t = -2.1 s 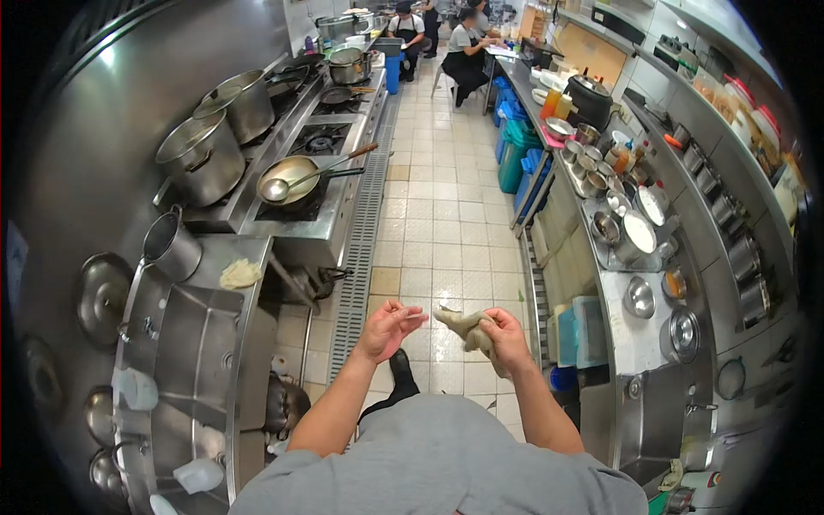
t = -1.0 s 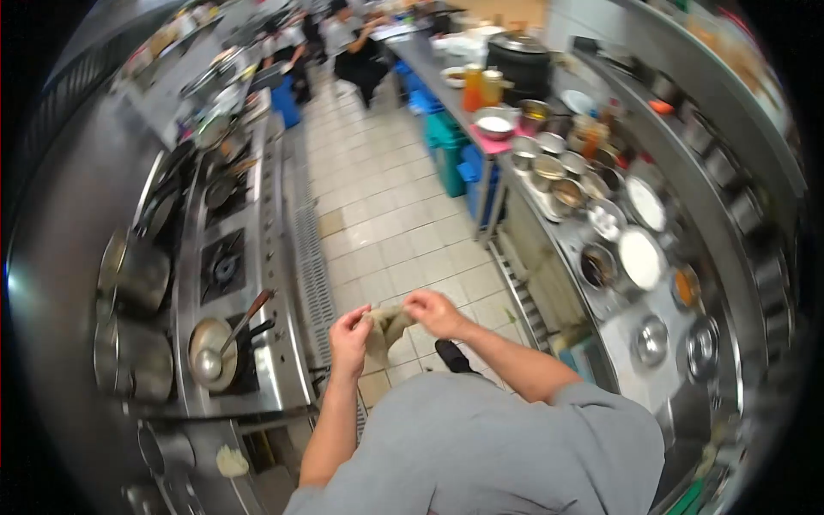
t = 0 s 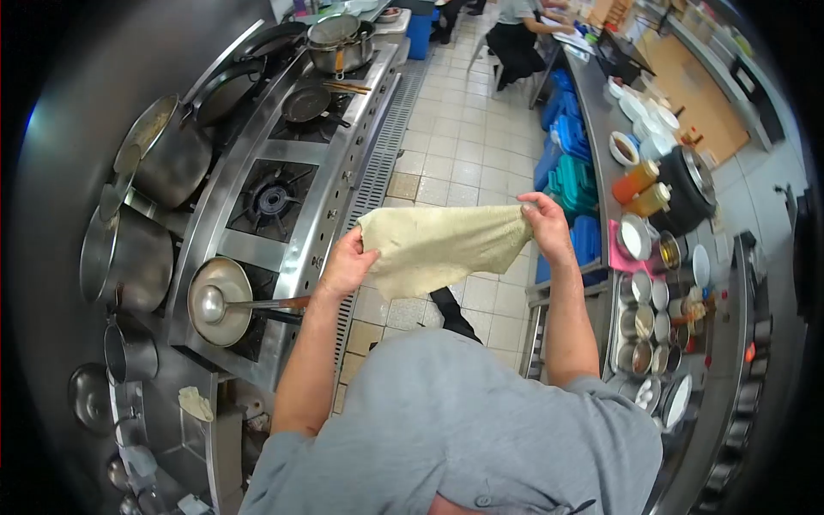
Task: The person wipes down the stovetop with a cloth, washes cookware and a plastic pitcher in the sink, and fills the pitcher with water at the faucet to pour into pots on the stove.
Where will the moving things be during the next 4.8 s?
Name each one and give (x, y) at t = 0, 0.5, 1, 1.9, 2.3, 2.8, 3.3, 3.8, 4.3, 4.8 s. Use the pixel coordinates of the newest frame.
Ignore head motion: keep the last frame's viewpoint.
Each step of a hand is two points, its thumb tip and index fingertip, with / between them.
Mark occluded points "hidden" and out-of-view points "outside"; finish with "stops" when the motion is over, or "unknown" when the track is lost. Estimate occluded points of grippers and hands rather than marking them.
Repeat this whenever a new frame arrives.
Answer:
pale yellow cloth: (442, 246) (429, 157) (405, 175) (392, 180) (336, 236) (300, 240) (280, 257) (240, 244) (213, 235) (214, 224)
left hand: (381, 249)/(385, 224) (384, 197)/(376, 187) (360, 181)/(360, 180) (400, 185)/(394, 179) (317, 231)/(314, 229) (312, 222)/(291, 221) (296, 227)/(273, 245) (248, 213)/(230, 230) (224, 209)/(208, 222) (217, 196)/(218, 211)
right hand: (525, 205)/(518, 196) (471, 126)/(468, 126) (421, 134)/(422, 142) (402, 165)/(394, 177) (457, 163)/(452, 166) (471, 188)/(469, 185) (451, 174)/(451, 171) (419, 168)/(420, 167) (438, 176)/(440, 176) (444, 162)/(448, 164)

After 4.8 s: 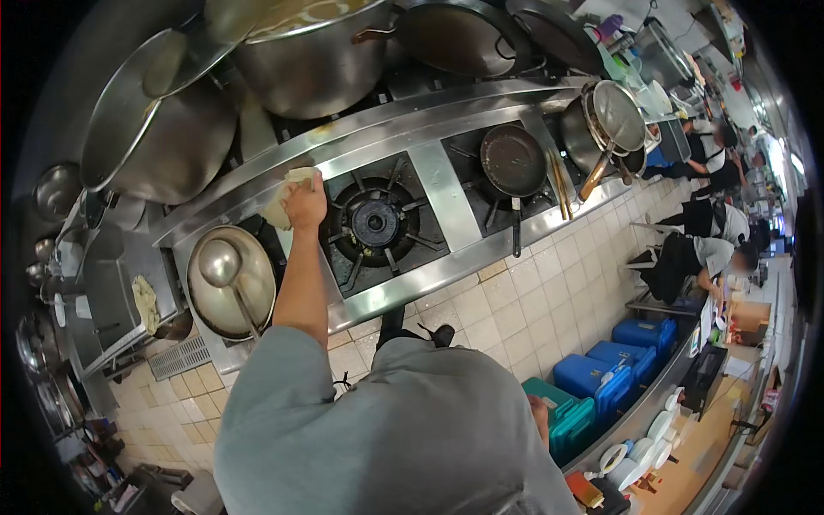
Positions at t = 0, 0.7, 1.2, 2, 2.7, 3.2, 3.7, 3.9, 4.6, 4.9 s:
pale yellow cloth: (288, 196) (423, 135) (473, 240) (440, 151) (485, 228) (515, 241) (616, 189) (632, 183) (602, 201) (522, 246)
long wooden chopsticks: (559, 184) (559, 184) (559, 184) (559, 184) (559, 184) (577, 211) (643, 329) (637, 346) (632, 299) (597, 222)
left hand: (320, 171)/(308, 176) (449, 134)/(441, 129) (483, 254)/(478, 252) (452, 164)/(438, 142) (498, 251)/(485, 228) (532, 258)/(511, 239) (619, 216)/(617, 191) (631, 209)/(633, 184) (592, 227)/(598, 203) (526, 273)/(518, 246)
right hand: (524, 396)/(525, 393) (526, 416)/(525, 415) (549, 390)/(548, 388) (578, 340)/(577, 342) (574, 209)/(581, 204) (601, 234)/(600, 228) (641, 339)/(641, 337) (632, 359)/(632, 357) (638, 311)/(637, 313) (613, 244)/(614, 244)

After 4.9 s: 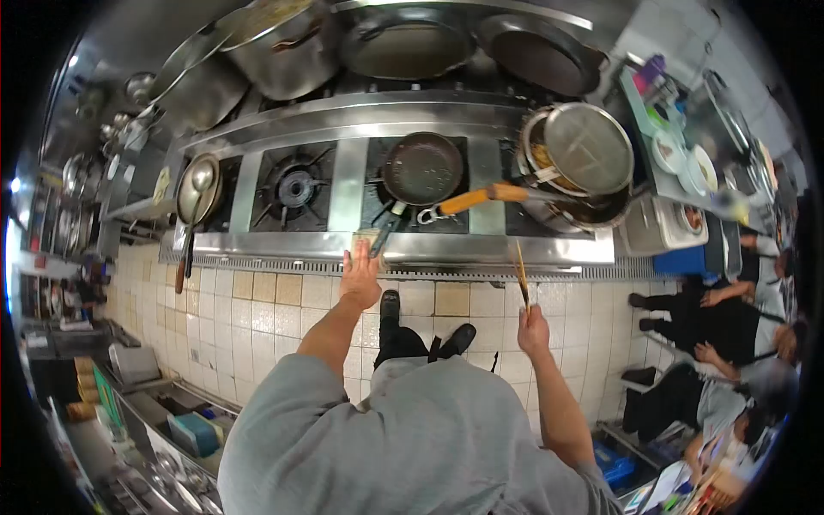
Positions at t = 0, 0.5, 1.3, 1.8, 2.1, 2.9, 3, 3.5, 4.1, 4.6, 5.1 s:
pale yellow cloth: (366, 242) (328, 210) (320, 205) (334, 199) (324, 216) (302, 136) (275, 141) (193, 159) (180, 205) (216, 241) (166, 235)
long wooden chopsticks: (523, 277) (496, 219) (478, 224) stops
silver frying pan with black handle: (198, 189) (198, 189) (198, 189) (198, 189) (198, 189) (184, 189) (172, 190) (123, 237) (111, 259) (112, 243) (115, 257)
steel ladle with wooden handle: (193, 221) (193, 221) (193, 221) (193, 221) (193, 221) (177, 216) (166, 217) (125, 258) (113, 277) (112, 266) (116, 279)
left hand: (376, 279)/(373, 245) (340, 231)/(337, 207) (276, 325)/(266, 312) (183, 305)/(191, 303) (173, 255)/(184, 254) (171, 245)/(173, 245) (161, 245)/(164, 246) (129, 285)/(132, 286) (119, 303)/(122, 305) (114, 292)/(117, 293) (118, 306)/(121, 308)
right hand: (524, 308)/(529, 311) (487, 236)/(496, 239) (366, 278)/(364, 267) (325, 220)/(330, 199) (311, 236)/(320, 218) (288, 137)/(293, 138) (261, 144)/(266, 145) (183, 166)/(189, 166) (170, 219)/(174, 205) (213, 258)/(209, 238) (164, 250)/(165, 235)

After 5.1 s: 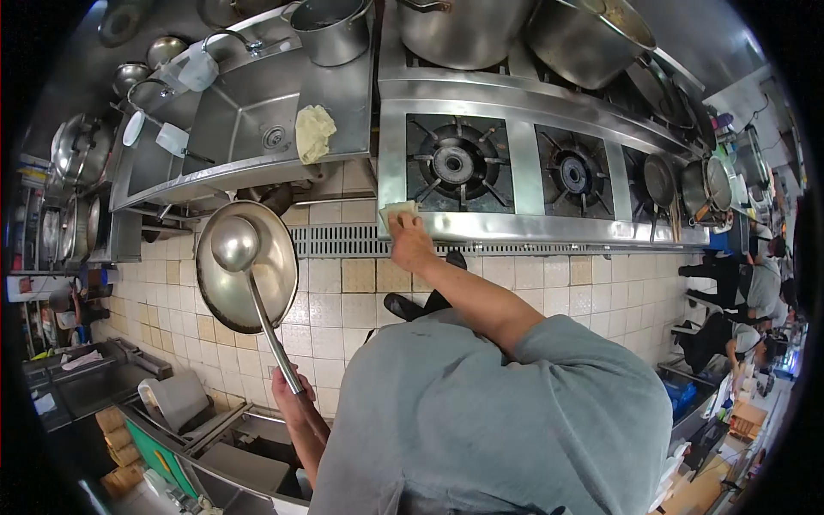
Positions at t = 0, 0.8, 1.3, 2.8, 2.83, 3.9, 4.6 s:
pale yellow cloth: (400, 215) (392, 136) (391, 137) (516, 210) (516, 212) (534, 84) (394, 77)
silver frying pan with black handle: (246, 267) (217, 242) (211, 192) (255, 120) (253, 122) (216, 154) (191, 170)
steel ladle with wooden handle: (263, 313) (234, 284) (219, 230) (253, 154) (252, 156) (218, 191) (194, 209)
left hand: (291, 366)/(294, 366) (269, 337)/(273, 340) (246, 288)/(254, 295) (259, 211)/(267, 222) (259, 214)/(267, 225) (239, 251)/(246, 261) (216, 264)/(224, 273)
right hand: (401, 240)/(396, 215) (386, 148)/(383, 129) (380, 164)/(385, 134) (513, 224)/(513, 201) (514, 226)/(514, 202) (540, 71)/(539, 84) (399, 68)/(414, 94)

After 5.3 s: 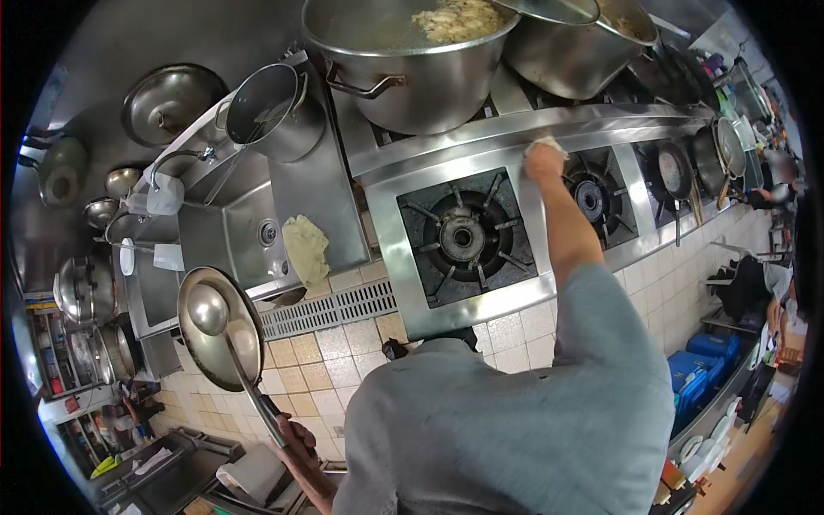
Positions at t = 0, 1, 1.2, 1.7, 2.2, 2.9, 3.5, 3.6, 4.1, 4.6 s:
pale yellow cloth: (547, 148) (498, 154) (449, 169) (489, 148) (374, 186) (546, 272) (471, 293) (499, 280) (566, 251) (560, 282)
silver frying pan with black handle: (220, 330) (223, 353) (224, 361) (221, 379) (244, 345) (443, 223) (461, 230) (463, 233) (461, 231) (471, 231)
steel ladle with wooden handle: (239, 370) (247, 392) (247, 398) (246, 409) (259, 383) (420, 272) (456, 286) (461, 290) (457, 288) (466, 282)
left hand: (279, 415)/(288, 416) (291, 435)/(299, 434) (294, 440)/(302, 439) (295, 453)/(302, 451) (301, 435)/(305, 435) (410, 323)/(407, 331) (411, 337)/(417, 341) (405, 340)/(411, 340) (403, 333)/(411, 324) (297, 395)/(302, 394)
right hand: (535, 153)/(535, 151) (490, 175)/(492, 167) (439, 189)/(445, 186) (473, 166)/(476, 164) (376, 201)/(376, 198) (553, 304)/(549, 280) (482, 350)/(465, 329) (506, 332)/(495, 310) (550, 300)/(560, 275) (447, 300)/(452, 295)

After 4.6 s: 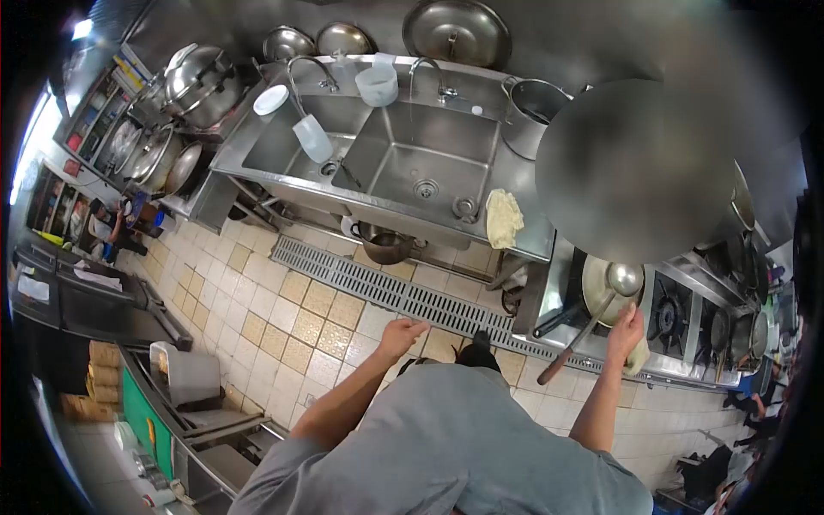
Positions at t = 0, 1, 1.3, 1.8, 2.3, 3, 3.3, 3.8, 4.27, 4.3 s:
curved steel faucet spout: (297, 62) (297, 62) (305, 61) (318, 55) stops
translucent plastic pitcher: (313, 139) (313, 139) (313, 139) (313, 139) (313, 139) (310, 140) (298, 124) (331, 86) (512, 26) (540, 29)
left hand: (423, 323)/(422, 327) (290, 76)/(287, 69) (291, 51)/(286, 48) (340, 82)/(343, 85) (308, 102)/(319, 106) (315, 124)/(314, 130) (289, 112)/(287, 118) (317, 58)/(318, 62) outside outside
right hand: (627, 299)/(626, 300) (369, 153)/(373, 158) (369, 143)/(371, 147) (323, 110)/(328, 114) (326, 90)/(328, 96) (374, 295)/(380, 300) (349, 385)/(344, 386) (448, 386)/(448, 386) (408, 396)/(411, 397) (406, 396)/(408, 397)

